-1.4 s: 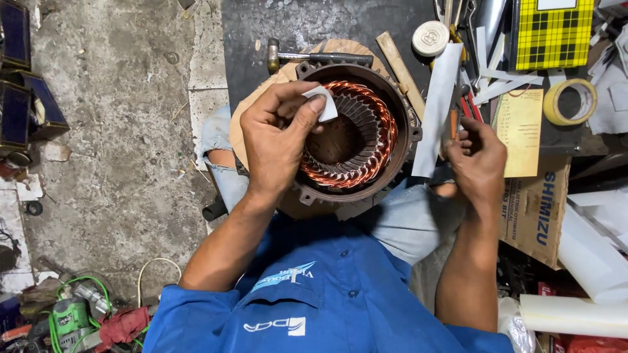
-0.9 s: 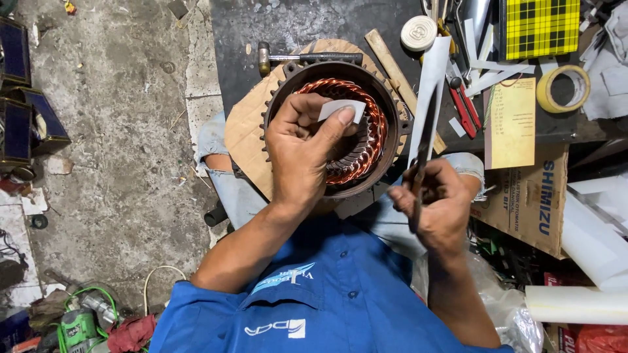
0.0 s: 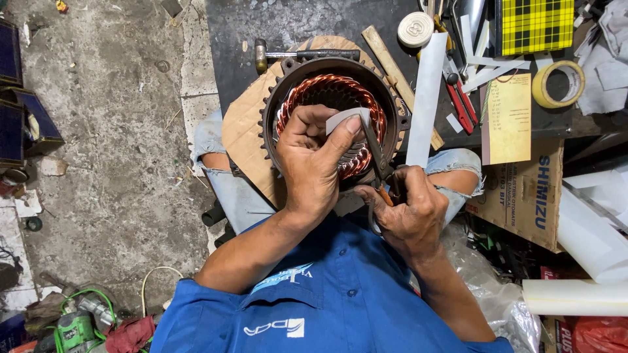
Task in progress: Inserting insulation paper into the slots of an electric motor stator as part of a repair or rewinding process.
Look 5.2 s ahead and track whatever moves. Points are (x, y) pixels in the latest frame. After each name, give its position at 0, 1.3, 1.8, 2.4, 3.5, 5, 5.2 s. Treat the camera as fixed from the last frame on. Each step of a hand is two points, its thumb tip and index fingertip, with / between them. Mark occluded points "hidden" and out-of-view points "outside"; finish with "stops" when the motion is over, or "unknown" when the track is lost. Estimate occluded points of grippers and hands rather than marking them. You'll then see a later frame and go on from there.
small white insulation paper piece: (348, 120) (354, 121) (361, 130) (362, 129) (375, 138) (379, 145) (379, 143)
metal scissors with orange handle: (382, 169) (389, 171) (395, 172) (397, 177) (404, 179) stops
left hand: (358, 122)/(336, 114) (359, 124)/(344, 111) (367, 135)/(354, 119) (364, 132)/(353, 115) (375, 137)/(368, 113) (385, 143)/(380, 119) (385, 142)/(381, 120)
right hand: (355, 185)/(392, 185) (369, 184)/(394, 190) (374, 187)/(400, 190) (379, 193)/(405, 198) (380, 196)/(409, 200) stops

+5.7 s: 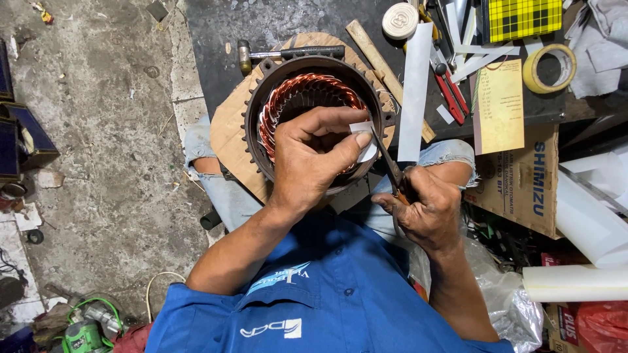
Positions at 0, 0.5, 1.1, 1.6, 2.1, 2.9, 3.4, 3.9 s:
small white insulation paper piece: (364, 139) (368, 139) (371, 142) (382, 145) (393, 148) (352, 132) (345, 127) (347, 126)
metal scissors with orange handle: (396, 176) (396, 175) (400, 176) (405, 178) (412, 182) (423, 151) stops
left hand: (370, 139)/(364, 115) (369, 138)/(362, 113) (372, 144)/(374, 118) (379, 145)/(389, 113) (388, 152)/(404, 118) (338, 138)/(347, 131) (349, 134)/(352, 121) (349, 130)/(354, 113)
right hand: (374, 192)/(402, 194) (373, 191)/(401, 192) (376, 192)/(403, 195) (381, 192)/(409, 196) (388, 199)/(416, 201) (399, 163)/(425, 176) stops

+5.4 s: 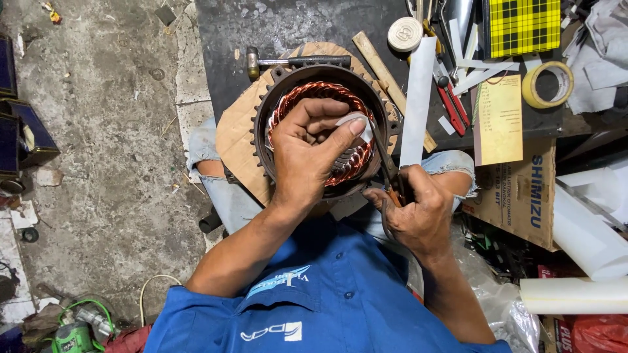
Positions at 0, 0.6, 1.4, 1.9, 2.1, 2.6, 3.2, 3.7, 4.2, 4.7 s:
small white insulation paper piece: (357, 125) (351, 127) (358, 128) (359, 129) (361, 133) (369, 141) (373, 145) (379, 145) (309, 105) (304, 108)
metal scissors with orange handle: (390, 175) (387, 173) (393, 174) (396, 177) (398, 178) (402, 178) (404, 180) (412, 182) (425, 143) (404, 129)
left hand: (361, 125)/(345, 108) (363, 132)/(343, 112) (363, 131)/(347, 109) (357, 129)/(349, 109) (360, 132)/(352, 112) (371, 142)/(364, 118) (376, 141)/(372, 115) (381, 142)/(382, 107) (310, 104)/(301, 80) (300, 108)/(297, 100)
right hand: (365, 186)/(394, 187) (364, 184)/(395, 185) (370, 188)/(395, 191) (373, 192)/(401, 198) (374, 193)/(405, 197) (379, 195)/(408, 197) (380, 195)/(409, 198) (385, 198)/(419, 202) (416, 154)/(437, 163) (418, 141)/(426, 132)

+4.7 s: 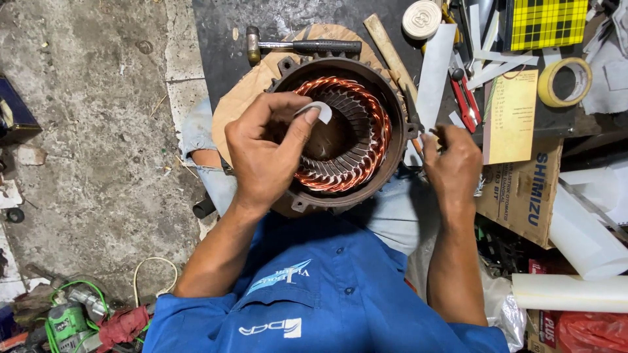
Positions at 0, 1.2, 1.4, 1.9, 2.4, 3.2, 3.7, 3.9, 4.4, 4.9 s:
small white insulation paper piece: (318, 110) (341, 149) (359, 140) (388, 103) (387, 103) (388, 107) stops
left hand: (314, 110)/(310, 101) (330, 148)/(332, 143) (321, 137)/(327, 131) (311, 98)/(315, 84) (341, 81)/(334, 77) (324, 81)/(335, 73) (317, 84)/(335, 72) (317, 83)/(334, 72) (322, 83)/(334, 74) (324, 84)/(334, 74)
right hand: (428, 138)/(437, 129) (351, 152)/(347, 148) (375, 140)/(371, 135) (396, 111)/(401, 97) (398, 111)/(400, 96) (397, 113)/(400, 100) stops

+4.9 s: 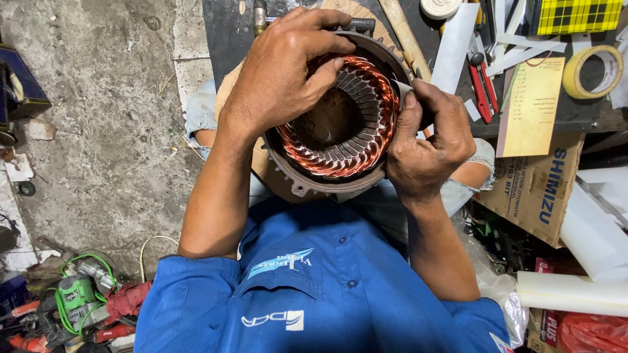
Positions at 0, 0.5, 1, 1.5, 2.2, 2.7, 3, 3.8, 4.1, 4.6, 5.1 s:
left hand: (336, 61)/(347, 50) (315, 62)/(345, 50) (309, 61)/(342, 50) (324, 63)/(344, 50) (302, 62)/(340, 48) (328, 66)/(344, 51) (323, 65)/(343, 52) (317, 69)/(344, 50) (323, 70)/(344, 53) (344, 74)/(343, 53) (345, 75)/(343, 54)

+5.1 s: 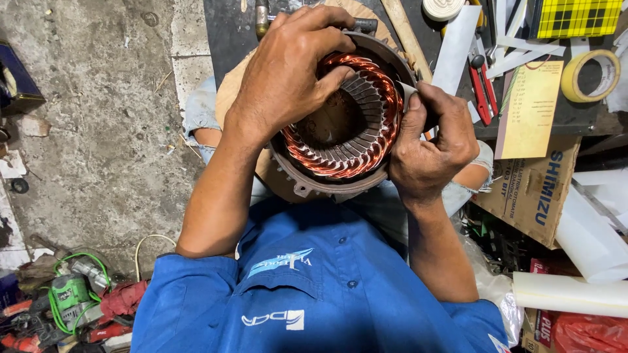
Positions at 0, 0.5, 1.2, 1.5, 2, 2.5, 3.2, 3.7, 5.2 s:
small white insulation paper piece: (407, 91) (402, 90) (384, 75) (381, 78) (378, 81) (374, 82) hidden hidden hidden
left hand: (348, 73)/(347, 53) (362, 68)/(348, 54) (364, 64)/(348, 53) (365, 63)/(349, 52) (365, 67)/(347, 53) (362, 67)/(346, 55) (371, 72)/(362, 59) (381, 78)/(381, 71) (385, 77)/(376, 76)
right hand: (416, 99)/(423, 85) (412, 99)/(417, 82) (398, 81)/(402, 65) (392, 83)/(397, 68) (393, 86)/(391, 72) (387, 89)/(388, 77) (394, 93)/(390, 80) (416, 109)/(416, 95) (399, 116)/(393, 86)

